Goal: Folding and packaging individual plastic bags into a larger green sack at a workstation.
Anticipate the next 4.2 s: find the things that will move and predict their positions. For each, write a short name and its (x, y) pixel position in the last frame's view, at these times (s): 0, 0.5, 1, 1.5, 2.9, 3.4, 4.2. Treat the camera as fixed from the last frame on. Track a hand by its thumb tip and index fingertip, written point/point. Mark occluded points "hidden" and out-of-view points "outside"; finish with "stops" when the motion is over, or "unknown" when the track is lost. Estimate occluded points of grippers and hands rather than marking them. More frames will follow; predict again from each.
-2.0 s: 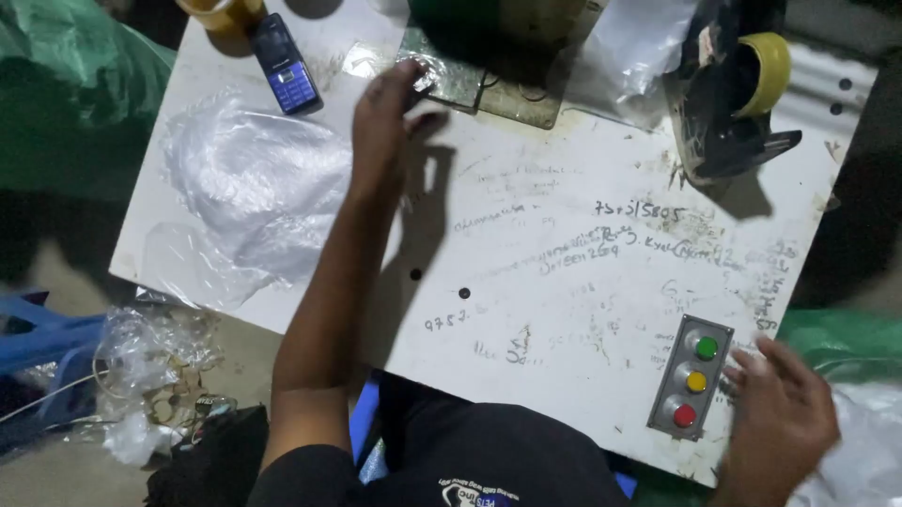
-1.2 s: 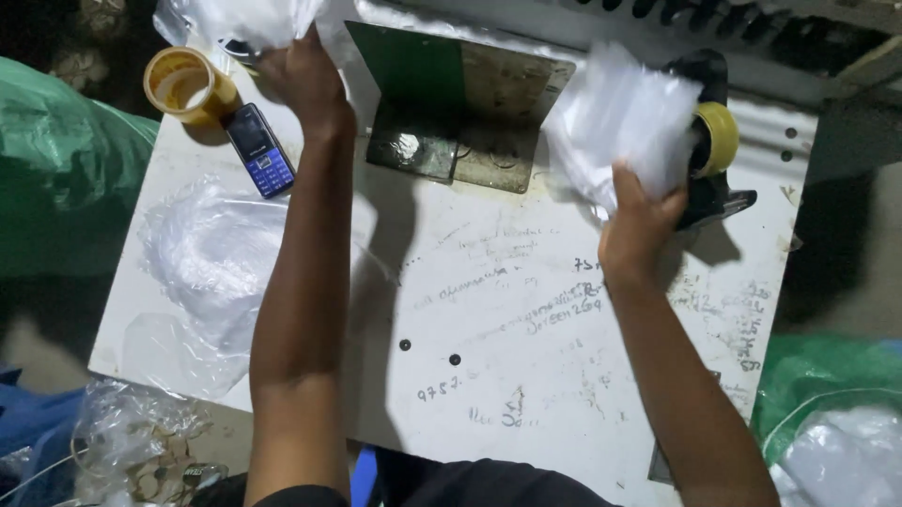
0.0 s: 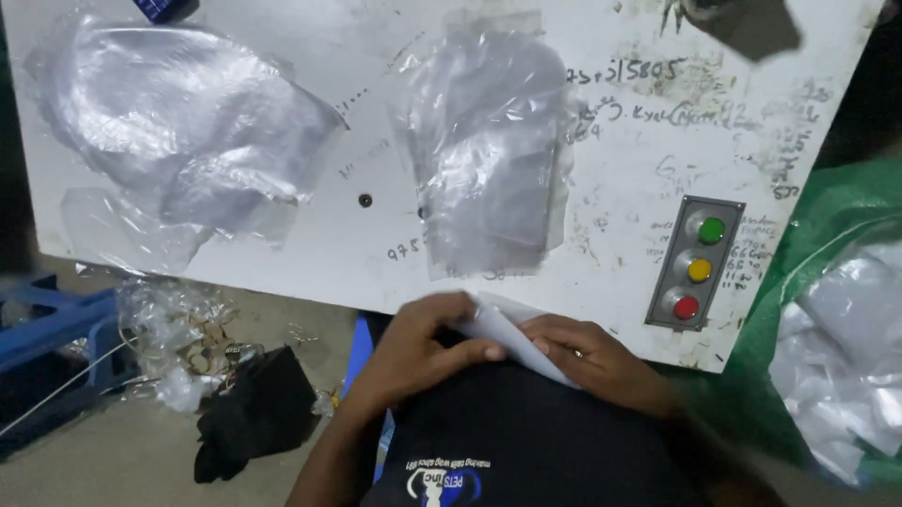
stack of clear plastic bags: (510, 335) (571, 235) (585, 252) (600, 255) (593, 271) (530, 263) (508, 224)
single clear plastic bag: hidden hidden hidden (280, 136) (325, 151) (460, 235) (501, 222)
left hand: (505, 357)/(481, 322) (509, 283)/(459, 226) (371, 196)/(369, 203) (301, 137)/(278, 150) (331, 157)/(323, 165) (454, 241)/(459, 225) (525, 266)/(490, 277)
right hand: (539, 338)/(510, 341) (574, 262)/(590, 241) (573, 262)/(589, 230) (582, 261)/(613, 221) (573, 275)/(588, 262) (534, 281)/(543, 251) (540, 300)/(531, 282)

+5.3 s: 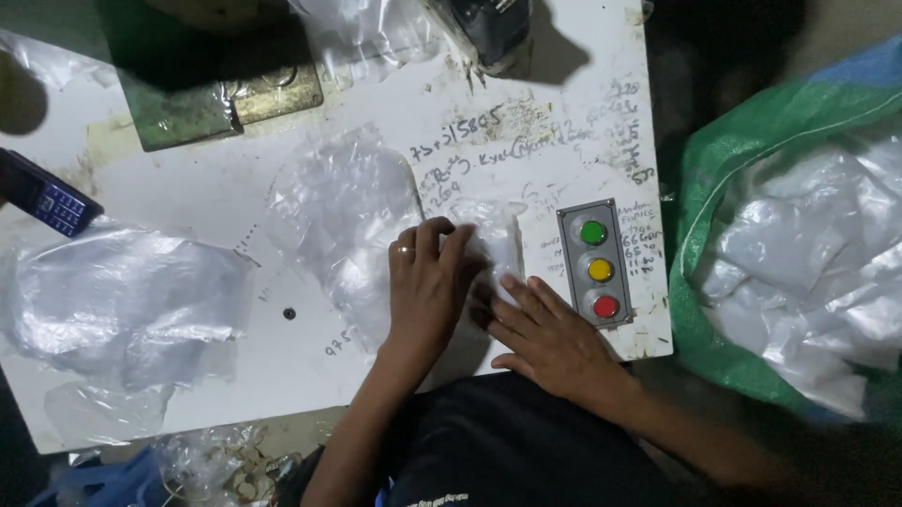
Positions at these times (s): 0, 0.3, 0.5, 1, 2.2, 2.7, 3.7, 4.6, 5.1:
stack of clear plastic bags: (486, 256) (485, 274) (509, 323) (489, 315) (470, 274) (468, 267) hidden hidden hidden
stack of clear plastic bags: (352, 225) (352, 225) (352, 225) (352, 225) (352, 225) (352, 225) (346, 251) (443, 356) (468, 382)
single clear plastic bag: (486, 251) (485, 267) (509, 323) (489, 315) (470, 274) (468, 267) hidden hidden hidden
left hand: (477, 264)/(466, 230) (484, 269)/(475, 260) (508, 321)/(496, 313) (478, 304)/(480, 301) (486, 302)/(472, 317) (498, 302)/(488, 308) (363, 292)/(361, 288) (426, 375)/(387, 356) (450, 440)/(451, 445)
right hand: (487, 362)/(476, 313) (500, 344)/(489, 303) (527, 332)/(527, 256) (510, 338)/(510, 273) outside (562, 134)/(574, 167) (638, 278)/(658, 256) (552, 240)/(556, 235) (493, 421)/(479, 367)

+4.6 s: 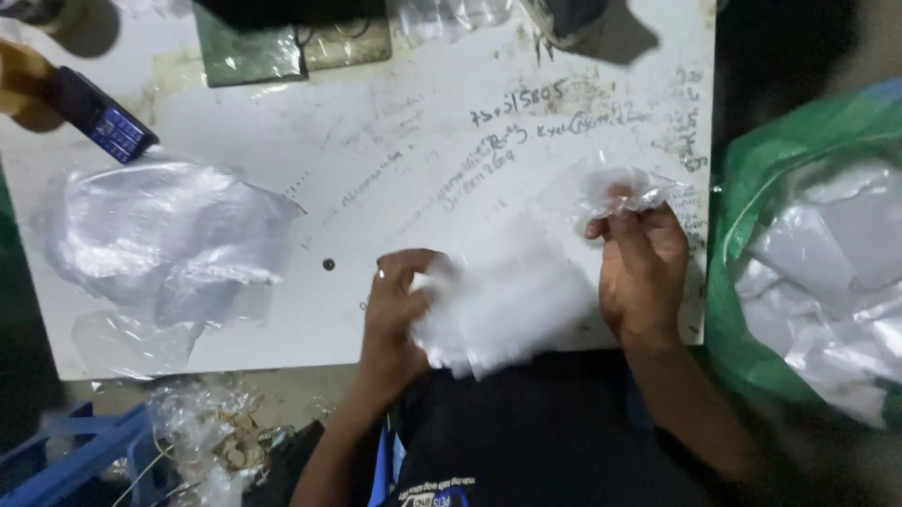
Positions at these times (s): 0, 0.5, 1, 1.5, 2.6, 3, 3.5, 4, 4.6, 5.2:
stack of clear plastic bags: (500, 303) (505, 342) (521, 270) (540, 262) (529, 274) (530, 275) (501, 273) (456, 249) (493, 256) (507, 206)
single clear plastic bag: hidden hidden hidden hidden (301, 212) (302, 217) (431, 254) (440, 241) (487, 256) (508, 197)
left hand: (478, 322)/(451, 291) (492, 390)/(491, 396) (431, 291)/(419, 251) (376, 255)/(381, 260) (283, 223)/(295, 219) (287, 226)/(285, 226) (417, 226)/(434, 251) (485, 245)/(475, 257) (565, 299)/(569, 288) (513, 244)/(507, 196)
right hand: (617, 204)/(622, 200) (535, 378)/(520, 329) (548, 288)/(538, 260) (513, 265)/(527, 236) (513, 286)/(523, 267) (515, 292)/(524, 256) (495, 291)/(502, 264) (509, 294)/(507, 293) (526, 296)/(527, 279) (517, 230)/(532, 209)

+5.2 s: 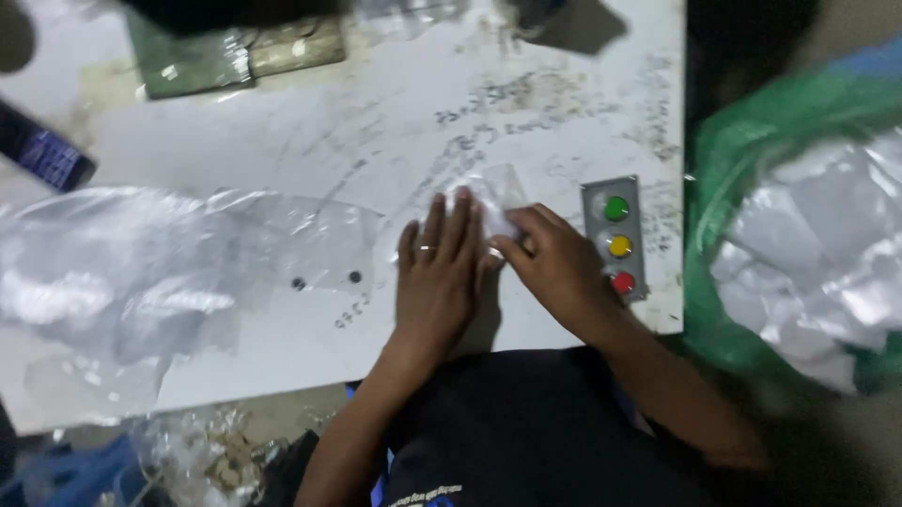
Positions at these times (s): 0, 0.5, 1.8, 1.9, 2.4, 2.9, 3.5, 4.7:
stack of clear plastic bags: (479, 214) (482, 255) (472, 277) (467, 271) (481, 307) (474, 314) (451, 244) (493, 243)
single clear plastic bag: (479, 208) (482, 255) (472, 277) (467, 271) (481, 307) (474, 314) (451, 244) (493, 243)
left hand: (488, 257)/(478, 208) (473, 259)/(472, 249) (457, 252)/(442, 246) (452, 243)/(438, 223) (458, 272)/(458, 257) (447, 291)/(438, 285) (456, 277)/(452, 285) (465, 260)/(453, 234)
right hand: (491, 241)/(504, 217) (502, 310)/(504, 261) (471, 305)/(462, 271) (457, 344)/(429, 293) (493, 291)/(487, 244) (477, 282)/(473, 262) outside (475, 310)/(475, 262)

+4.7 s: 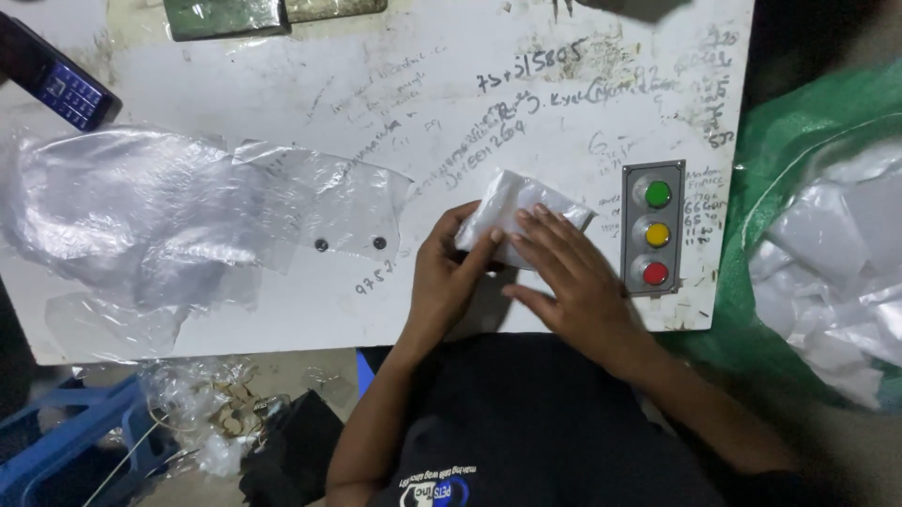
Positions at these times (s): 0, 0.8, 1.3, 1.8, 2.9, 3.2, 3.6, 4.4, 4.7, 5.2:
stack of clear plastic bags: (521, 218) outside hidden hidden hidden hidden hidden hidden hidden hidden
stack of clear plastic bags: hidden hidden hidden outside (586, 100) (646, 92) (535, 330) (585, 219) (548, 286) (548, 248)
stack of clear plastic bags: hidden hidden hidden hidden (300, 92) (396, 174) (390, 166) stops
single clear plastic bag: (521, 218) outside hidden hidden hidden hidden hidden hidden hidden hidden
single clear plastic bag: (331, 201) (276, 194) (217, 183) hidden hidden hidden hidden hidden hidden hidden
left hand: (498, 232)/(485, 205) (370, 204)/(356, 205) (280, 202)/(265, 206) (96, 64)/(134, 52) (263, 92)/(202, 43) (385, 160)/(318, 109) (501, 362)/(503, 349) (524, 282)/(490, 241) (518, 295)/(517, 274) (204, 229)/(197, 237)
right hand: (502, 285)/(508, 235) (866, 255)/outside (809, 229)/(844, 224) (701, 118)/(695, 96) (593, 108)/(632, 68) (635, 177)/(680, 110) (576, 356)/(570, 317) (583, 272)/(593, 241) (541, 306)/(531, 255) (523, 264)/(531, 229)

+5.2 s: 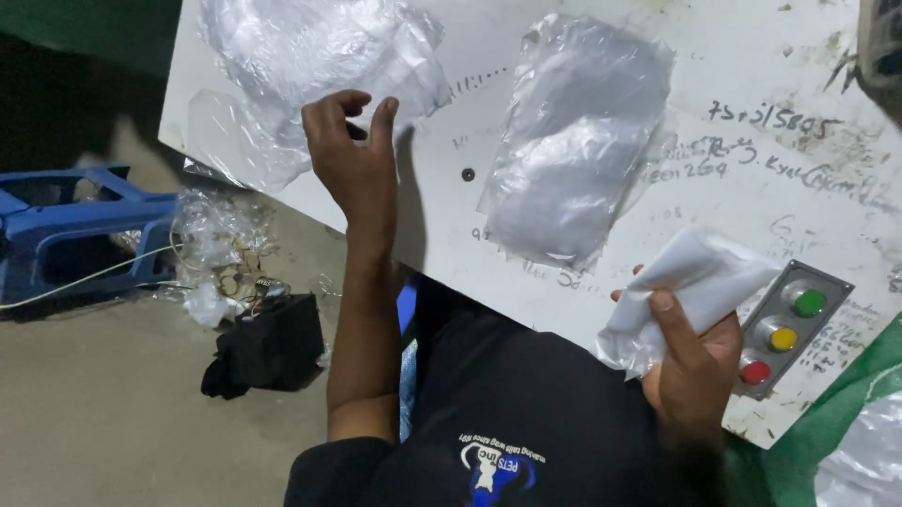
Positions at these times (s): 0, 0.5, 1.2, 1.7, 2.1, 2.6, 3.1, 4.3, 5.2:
stack of clear plastic bags: (684, 293) (686, 303) (677, 309) (636, 273) (605, 278) (635, 246) (735, 251) (646, 278) (626, 314)
single clear plastic bag: hidden (411, 99) (444, 109) (579, 235) (615, 255) (650, 248) (748, 251) (655, 276) (633, 310)
left hand: (387, 107)/(376, 111) (417, 119)/(408, 125) (443, 135)/(433, 147) (586, 222)/(576, 246) (617, 233)/(617, 251) (687, 294)/(679, 280) (710, 289)/(735, 268) (664, 262)/(657, 259) (638, 278)/(629, 266)
right hand: (661, 295)/(676, 267) (664, 297)/(687, 272) (653, 306)/(687, 283) (615, 300)/(639, 266) (614, 305)/(615, 285) (647, 328)/(663, 298) (787, 297)/(789, 284) (619, 340)/(656, 295) (651, 292)/(663, 284)

